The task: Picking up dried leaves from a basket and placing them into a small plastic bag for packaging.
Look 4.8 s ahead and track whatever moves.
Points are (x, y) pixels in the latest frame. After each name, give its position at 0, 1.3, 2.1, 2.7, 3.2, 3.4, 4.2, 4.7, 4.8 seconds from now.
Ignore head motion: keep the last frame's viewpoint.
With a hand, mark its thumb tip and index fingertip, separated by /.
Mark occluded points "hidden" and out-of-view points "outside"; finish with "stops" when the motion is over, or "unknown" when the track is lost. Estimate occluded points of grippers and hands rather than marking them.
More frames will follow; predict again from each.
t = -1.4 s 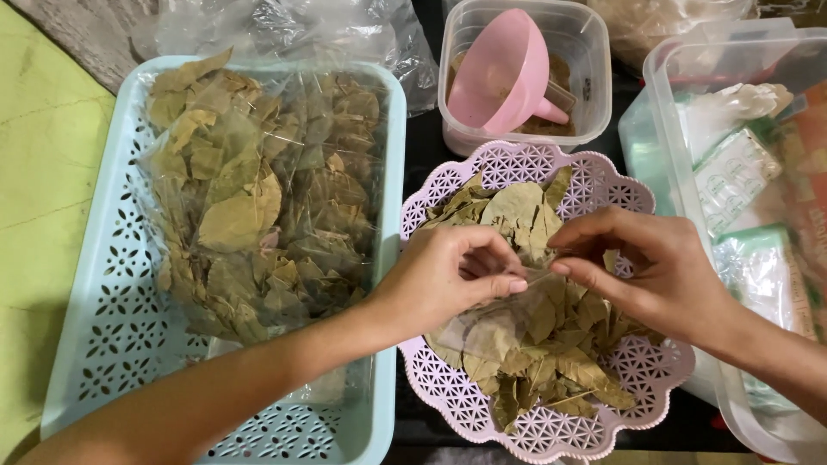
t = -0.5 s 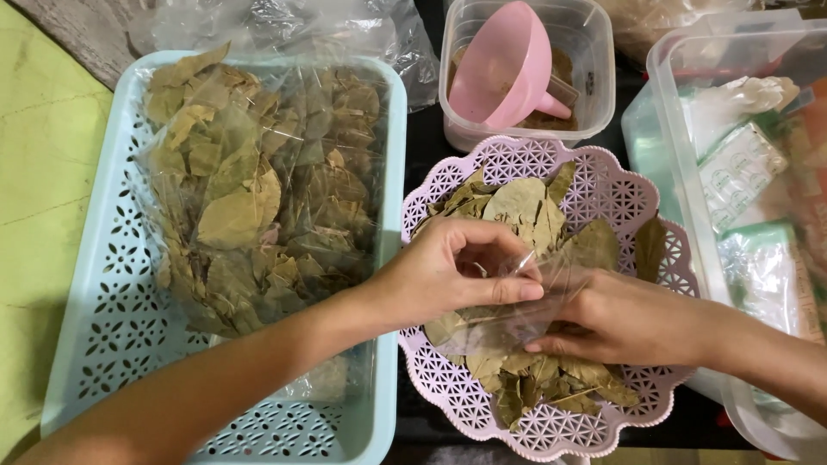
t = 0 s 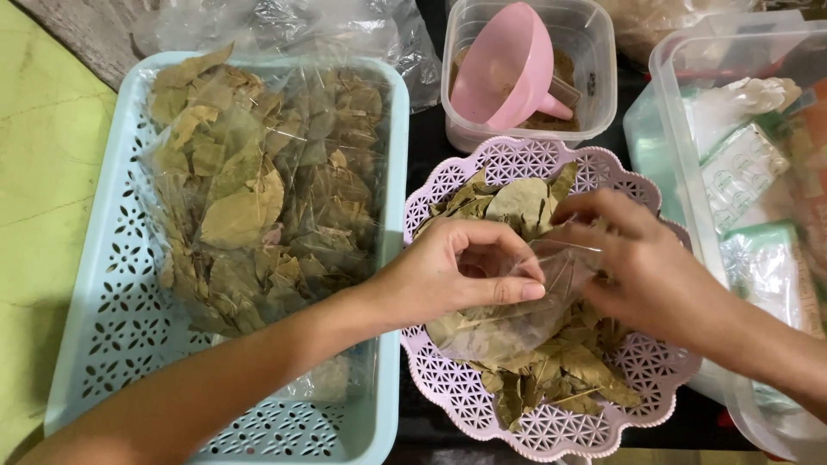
small clear plastic bag: (510, 304) (502, 314) (502, 317) (504, 321) (503, 319) stops
broad tan bay leaf: hidden hidden hidden (598, 226) (553, 271) (554, 264) (583, 240) (565, 266) (568, 264)
left hand: (539, 295)/(539, 284) (522, 315)/(520, 301) (521, 329)/(517, 313) (521, 322)/(524, 305) (530, 316)/(525, 293) (527, 307)/(530, 287) (522, 306)/(533, 283) stops
right hand: (581, 270)/(544, 235) (568, 272)/(550, 251) (557, 269)/(541, 242) (627, 217)/(646, 175) (588, 271)/(593, 234) (592, 259)/(596, 229) (625, 222)/(630, 196) (602, 265)/(604, 234) (606, 258)/(612, 230)

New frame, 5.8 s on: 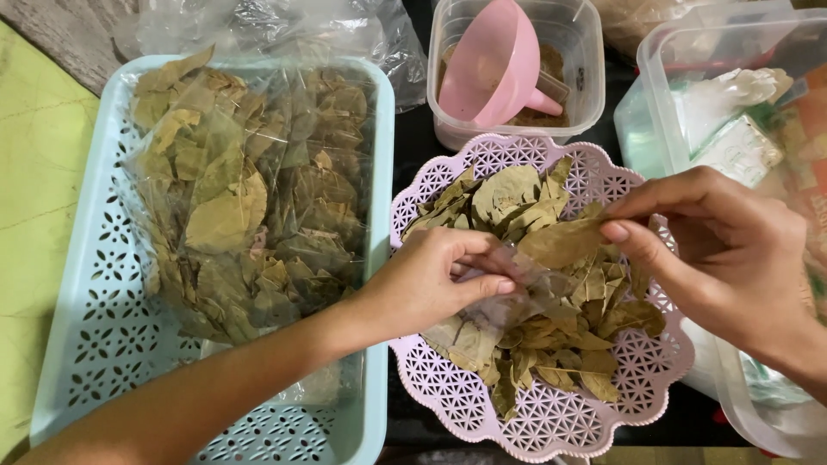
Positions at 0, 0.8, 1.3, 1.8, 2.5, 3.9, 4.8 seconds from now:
broad tan bay leaf: (562, 243) (559, 247) (517, 282) (496, 301) (495, 310) (494, 313) hidden
olive bay leaf: hidden hidden hidden hidden hidden (575, 228) (527, 272)
right hand: (608, 237)/(618, 207) (605, 244)/(617, 215) (558, 278)/(552, 262) (569, 247)/(544, 236) (559, 257)/(542, 220) (594, 243)/(596, 200) (563, 273)/(545, 240)

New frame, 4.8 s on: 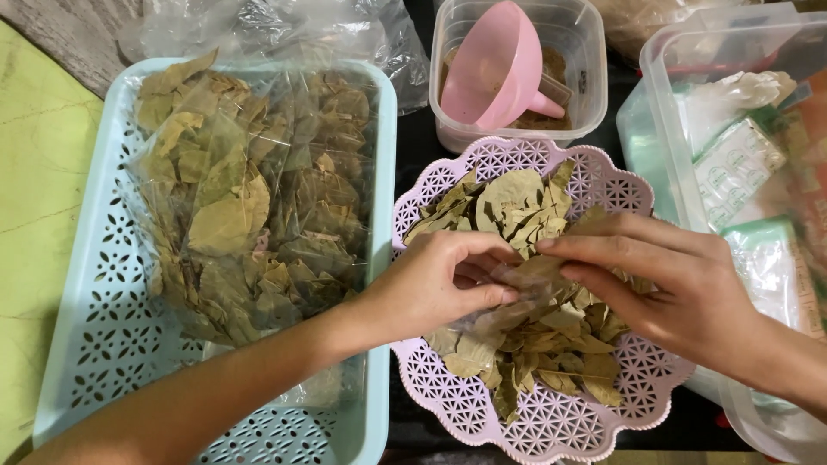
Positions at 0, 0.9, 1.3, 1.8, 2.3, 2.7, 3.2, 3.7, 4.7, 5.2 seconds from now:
olive bay leaf: (530, 275) (498, 326) (497, 325) (496, 327) hidden hidden hidden hidden hidden hidden
brownish bay leaf: hidden hidden hidden (579, 243) (540, 285) (527, 280) (510, 295) hidden hidden hidden
long dark bay leaf: hidden hidden hidden hidden hidden hidden hidden hidden (590, 217) (594, 236)
right hand: (566, 276)/(548, 243) (566, 251)/(549, 233) (560, 263)/(552, 243) (617, 242)/(605, 218) (556, 288)/(557, 261) (553, 282)/(547, 260) (544, 293)/(534, 274) (594, 244)/(553, 238) (608, 218)/(628, 160) (638, 231)/(678, 190)

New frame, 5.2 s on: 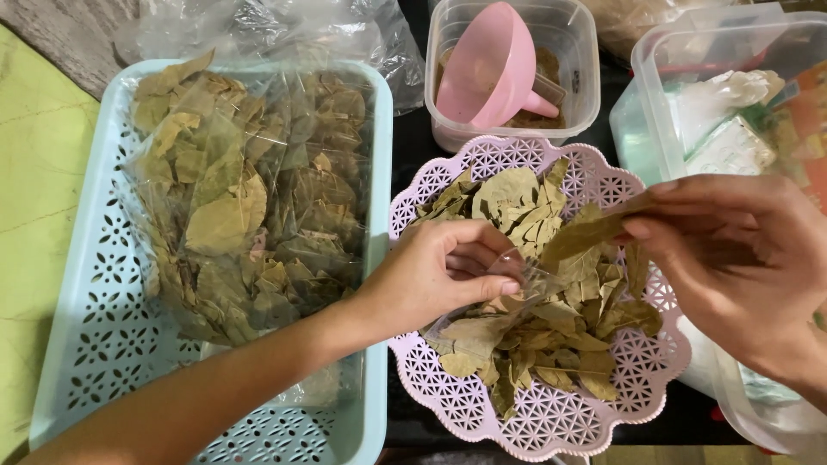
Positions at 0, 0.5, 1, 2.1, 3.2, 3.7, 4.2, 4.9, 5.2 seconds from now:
long dark bay leaf: (588, 232) (521, 265) (515, 275) hidden hidden hidden hidden hidden hidden
pale green bay leaf: hidden hidden hidden hidden (544, 241) (576, 234) (560, 254) (574, 238) (566, 254)
right hand: (632, 227)/(670, 186) (564, 276)/(564, 258) (557, 279)/(544, 260) (542, 293)/(543, 278) (563, 243)/(544, 222) (602, 236)/(602, 210) (579, 262)/(577, 230) (597, 243)/(602, 209) (583, 260)/(582, 230)

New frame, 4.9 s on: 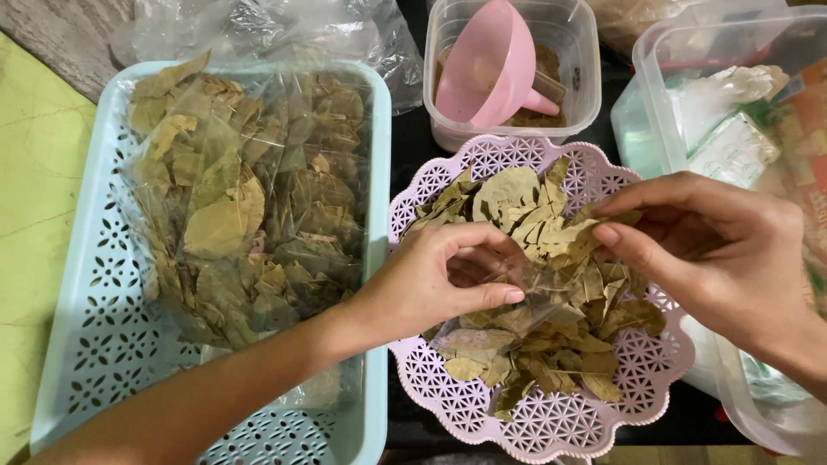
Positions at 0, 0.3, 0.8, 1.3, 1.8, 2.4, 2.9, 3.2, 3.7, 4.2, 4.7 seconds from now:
small clear plastic bag: (498, 315) (498, 315) (498, 315) (494, 313) (489, 313) (489, 310) (489, 310) (489, 312) (500, 285) (513, 267) (512, 264)
pale green bay leaf: (574, 238) (566, 253) (559, 256) (539, 275) (537, 277) (531, 279) (527, 281) (507, 298) hidden hidden hidden
left hand: (522, 302)/(526, 268) (521, 302)/(524, 266) (519, 302)/(524, 264) (515, 300)/(525, 268) (514, 300)/(528, 268) (518, 292)/(528, 270) (519, 296)/(528, 272) (515, 291)/(522, 250) (516, 284)/(519, 237) (504, 271)/(510, 251) (502, 270)/(507, 245)
right hand: (598, 242)/(602, 208) (584, 259)/(582, 229) (580, 258)/(575, 237) (566, 278)/(560, 252) (568, 297)/(561, 269) (553, 286)/(548, 245) (544, 289)/(531, 252) (545, 289)/(525, 269) (558, 267)/(540, 246) (560, 260)/(549, 255) (544, 346)/(531, 326)

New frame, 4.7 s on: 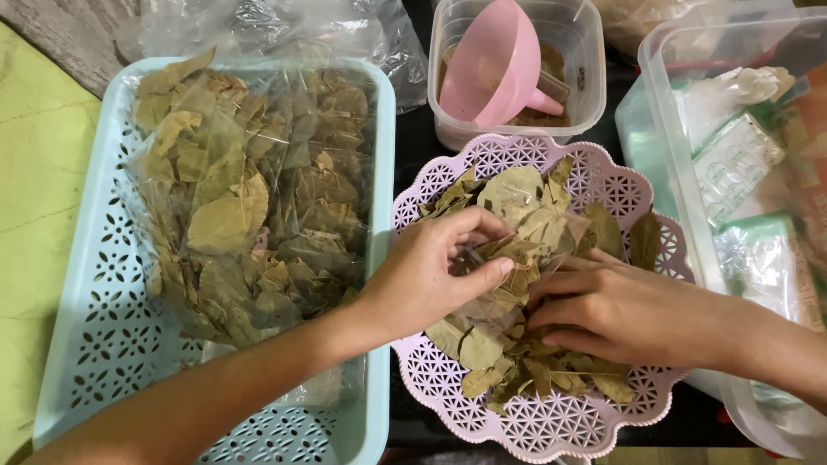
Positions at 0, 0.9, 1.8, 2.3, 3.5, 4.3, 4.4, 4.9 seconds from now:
small clear plastic bag: (517, 265) (519, 269) (520, 270) (519, 270) (521, 281) (522, 284) stops
small yellowish bay leaf: hidden hidden hidden hidden (605, 206) (608, 239) (597, 243) (549, 267)
left hand: (507, 270)/(512, 246) (508, 271)/(513, 249) (507, 274)/(514, 252) (505, 273)/(513, 253) (514, 296)/(521, 259) (516, 300)/(524, 266) stops
right hand: (547, 347)/(534, 327) (539, 373)/(501, 343) (545, 313)/(531, 298) (549, 305)/(532, 291) (630, 216)/(628, 184) (638, 238)/(622, 215) (630, 245)/(609, 221) (576, 276)/(568, 243)

